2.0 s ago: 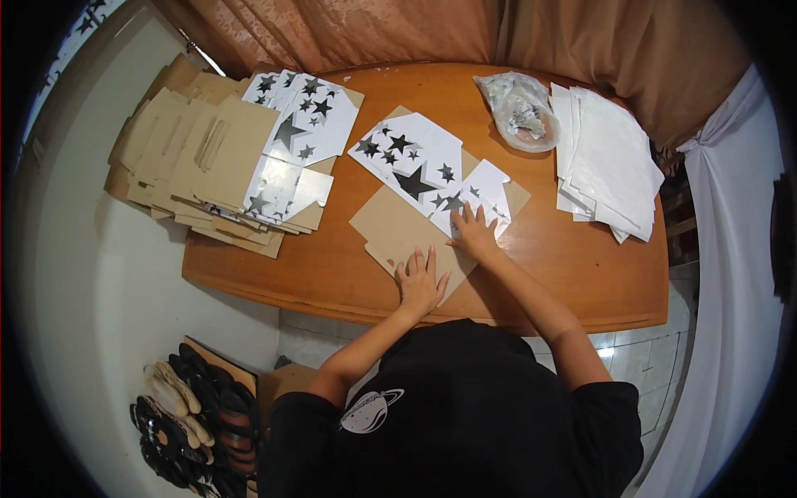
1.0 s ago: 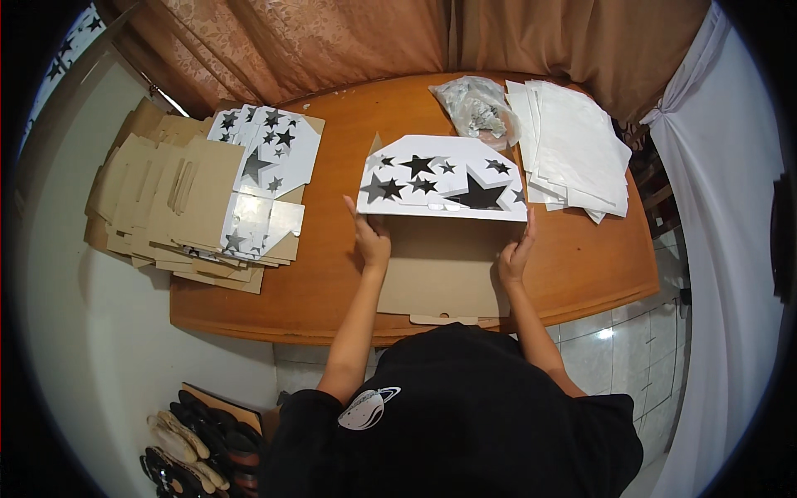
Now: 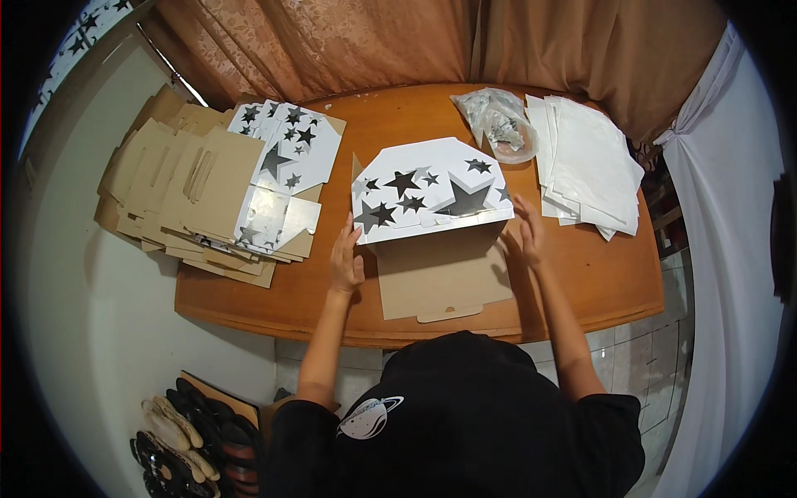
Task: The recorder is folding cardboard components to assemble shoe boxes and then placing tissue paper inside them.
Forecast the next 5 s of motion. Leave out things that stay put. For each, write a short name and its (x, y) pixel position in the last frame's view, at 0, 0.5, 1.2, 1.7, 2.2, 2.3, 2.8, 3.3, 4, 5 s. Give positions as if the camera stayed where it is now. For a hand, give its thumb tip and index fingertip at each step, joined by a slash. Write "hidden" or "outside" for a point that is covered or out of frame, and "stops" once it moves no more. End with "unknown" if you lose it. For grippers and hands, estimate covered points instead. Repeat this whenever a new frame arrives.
star-patterned cardboard shoe box: (433, 222) (430, 220) (430, 216) (433, 206) (435, 237) (435, 237) (435, 253) (426, 252) (433, 253) (429, 248)
left hand: (355, 251)/(352, 227) (363, 244)/(356, 231) (367, 243)/(358, 227) (368, 219)/(364, 210) (391, 294)/(343, 264) (372, 286)/(340, 260) (384, 294)/(341, 259) (391, 300)/(340, 260) (388, 295)/(388, 267) (392, 283)/(393, 260)
right hand: (523, 221)/(522, 198) (502, 219)/(499, 191) (500, 225)/(497, 195) (502, 211)/(502, 190) (492, 278)/(505, 251) (497, 272)/(508, 246) (498, 281)/(504, 246) (446, 194)/(461, 152) (461, 247)/(451, 218) (402, 230)/(390, 221)

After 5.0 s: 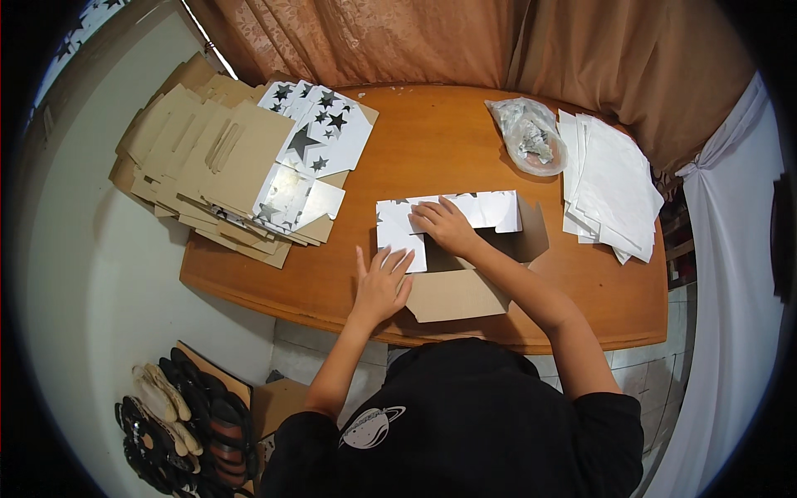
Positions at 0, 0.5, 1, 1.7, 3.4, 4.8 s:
star-patterned cardboard shoe box: (451, 249) (453, 246) (453, 245) (454, 244) (457, 243) (467, 234)
left hand: (410, 280)/(413, 257) (425, 258)/(415, 224) (483, 284)/(475, 234) (477, 297)/(466, 235) (412, 282)/(406, 260) (417, 284)/(370, 221)
right hand: (426, 228)/(415, 217) (443, 244)/(424, 227) (508, 261)/(529, 231) (470, 280)/(487, 253) (514, 281)/(512, 279) (549, 264)/(565, 234)

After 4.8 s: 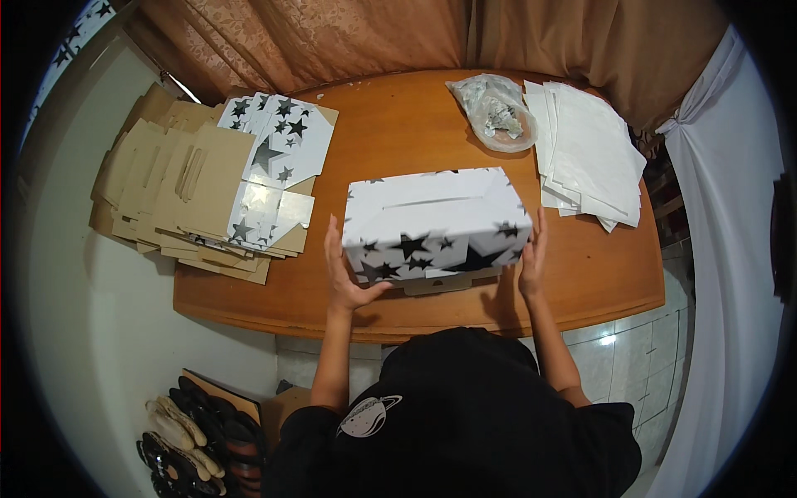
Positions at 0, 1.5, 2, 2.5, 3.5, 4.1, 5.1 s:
star-patterned cardboard shoe box: (436, 227) (400, 205) (407, 209) (411, 224) (414, 216) (417, 238) (417, 238)
white tissue paper sheet: (596, 149) (596, 149) (596, 149) (596, 149) (596, 149) (604, 150) (582, 172)
left hand: (393, 284)/(335, 228) (397, 257)/(370, 203) (418, 265)/(404, 263) (404, 255)/(406, 235) (417, 253)/(432, 237) (555, 199)/(565, 178) (549, 134)/(536, 126)
right hand: (527, 245)/(542, 211) (446, 267)/(414, 244) (464, 248)/(465, 222) (453, 246)/(436, 225) (447, 250)/(433, 235) (565, 211)/(571, 197) (577, 224)/(579, 202)

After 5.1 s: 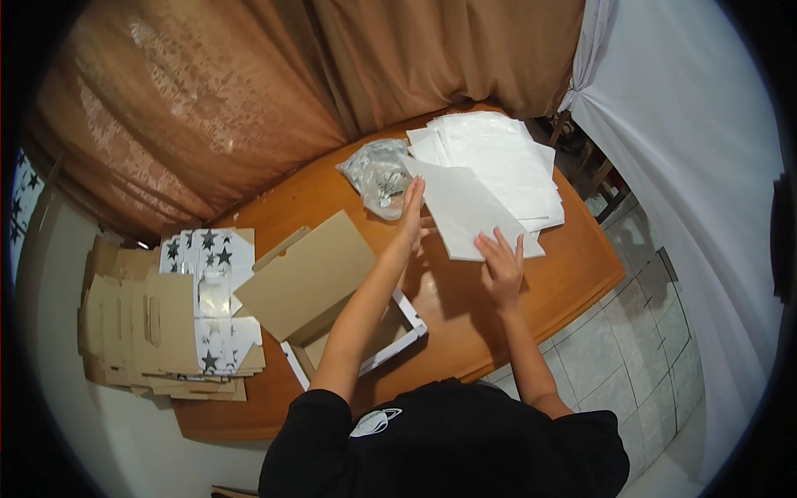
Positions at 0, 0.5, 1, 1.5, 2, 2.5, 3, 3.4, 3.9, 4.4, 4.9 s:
white tissue paper sheet: (471, 212) (382, 267) (318, 292) (324, 291) (331, 299) (327, 303) (330, 306) (331, 309) (336, 308) (347, 309) (347, 311)
left hand: (428, 188)/(419, 181) (359, 248)/(349, 220) (314, 299)/(290, 273) (315, 301)/(305, 277) (314, 311)/(305, 288) (321, 332)/(316, 305) (366, 368)/(376, 349) (364, 370)/(382, 362) (362, 360)/(379, 341) (362, 372)/(371, 330) (355, 377)/(365, 329)
right hand: (487, 261)/(478, 242) (431, 344)/(416, 335) (377, 369)/(354, 361) (375, 367)/(357, 363) (358, 299)/(340, 274) (374, 309)/(350, 282) (378, 297)/(358, 272) (369, 300)/(345, 274) (373, 302)/(343, 280) (398, 346)/(361, 319) (395, 325)/(375, 314)

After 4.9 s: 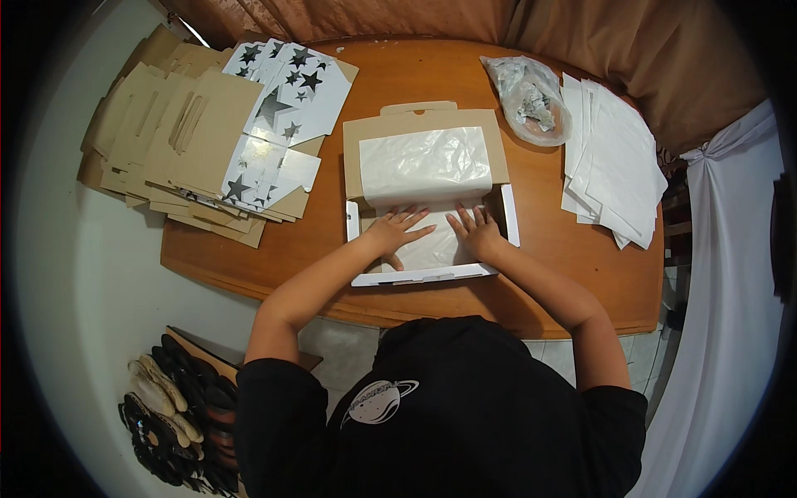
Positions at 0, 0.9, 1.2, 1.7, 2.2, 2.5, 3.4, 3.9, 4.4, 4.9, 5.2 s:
white tissue paper sheet: (427, 200) (433, 197) (433, 197) (433, 197) (433, 197) (433, 197) (429, 204) (433, 219) (435, 232) stops
small silica gel packet: hidden hidden hidden hidden (515, 133) (402, 253) (402, 253) (402, 253) hidden hidden hidden
left hand: (393, 272)/(434, 229) (525, 162)/(529, 142) (516, 161)/(517, 139) (521, 158)/(522, 144) (473, 115)/(480, 98) (344, 182)/(336, 167) (365, 177)/(362, 165) (360, 215)/(371, 216) (380, 220)/(378, 204) (355, 190)/(338, 181) (316, 192)/(350, 173)
right hand: (465, 240)/(448, 219) (542, 157)/(542, 149) (538, 142)/(538, 132) (545, 134)/(547, 126) (528, 139)/(527, 129) (460, 199)/(461, 180) (487, 169)/(485, 163) (503, 209)/(491, 209) (507, 216)/(499, 213) (504, 173)/(513, 155) (543, 187)/(518, 162)

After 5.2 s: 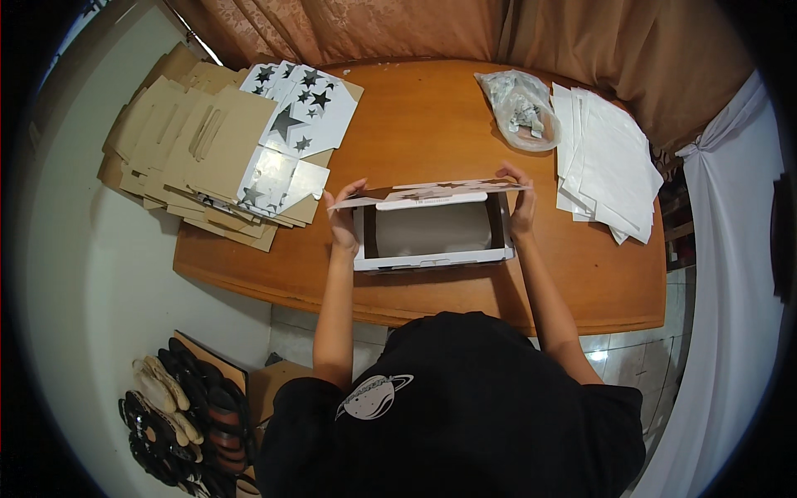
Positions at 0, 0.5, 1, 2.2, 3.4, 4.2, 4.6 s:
left hand: (324, 194)/(356, 179) (369, 256)/(358, 223) (404, 261)/(361, 234) (426, 272)/(417, 267) (408, 264)/(404, 254) (424, 262)/(424, 254) (400, 211)/(397, 185)
right hand: (532, 182)/(509, 162) (481, 272)/(487, 225) (479, 258)/(487, 229) (478, 255)/(484, 234) (436, 259)/(435, 243) stops

